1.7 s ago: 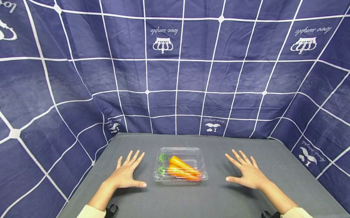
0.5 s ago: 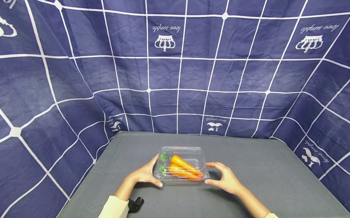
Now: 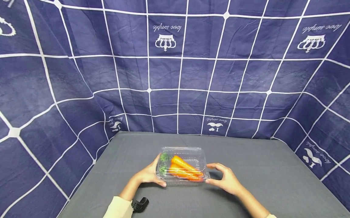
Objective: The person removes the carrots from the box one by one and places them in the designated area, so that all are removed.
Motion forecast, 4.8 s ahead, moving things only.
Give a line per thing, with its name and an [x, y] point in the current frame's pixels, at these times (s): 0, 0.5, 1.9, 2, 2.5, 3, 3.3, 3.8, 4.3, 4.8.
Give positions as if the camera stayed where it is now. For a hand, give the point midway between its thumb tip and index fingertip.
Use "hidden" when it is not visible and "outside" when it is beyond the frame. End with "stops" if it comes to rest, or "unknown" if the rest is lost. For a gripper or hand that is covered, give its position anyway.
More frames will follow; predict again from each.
clear plastic clamshell box: [183, 166] [183, 166] [183, 163] [183, 163] [183, 160] [183, 159] [182, 159] [183, 159] [183, 162] [182, 163]
right hand: [206, 176] [206, 176] [207, 147] [207, 144] [206, 137] [202, 136] [202, 140] [201, 145] [200, 149] [201, 150]

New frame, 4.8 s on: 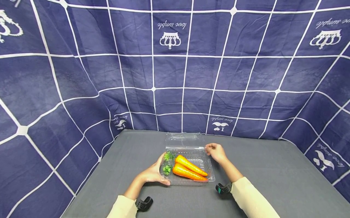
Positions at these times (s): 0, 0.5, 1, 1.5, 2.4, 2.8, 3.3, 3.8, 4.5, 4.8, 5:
orange carrot with green top: [186, 163] [186, 163] [186, 163] [186, 163] [187, 164] [187, 163] [187, 162] [188, 157] [198, 151] [207, 151] [210, 152]
right hand: [205, 150] [206, 148] [193, 150] [184, 158] [182, 165] [182, 167] [183, 164] [184, 157] [196, 149] [205, 149] [209, 149]

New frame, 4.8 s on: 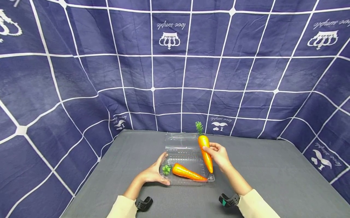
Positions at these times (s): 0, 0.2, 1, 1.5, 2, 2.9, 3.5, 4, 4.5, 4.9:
orange carrot with green top: [206, 151] [209, 152] [219, 160] [221, 163] stops
right hand: [204, 148] [208, 149] [219, 158] [221, 161] [221, 163] [221, 158] [202, 154] [184, 163] [181, 172] [181, 175]

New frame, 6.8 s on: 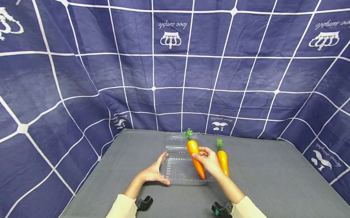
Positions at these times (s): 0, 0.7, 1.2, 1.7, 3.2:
orange carrot with green top: [196, 157] [215, 157] [228, 162] [238, 164] [247, 166]
right hand: [194, 154] [215, 154] [228, 159] [238, 162] [248, 163]

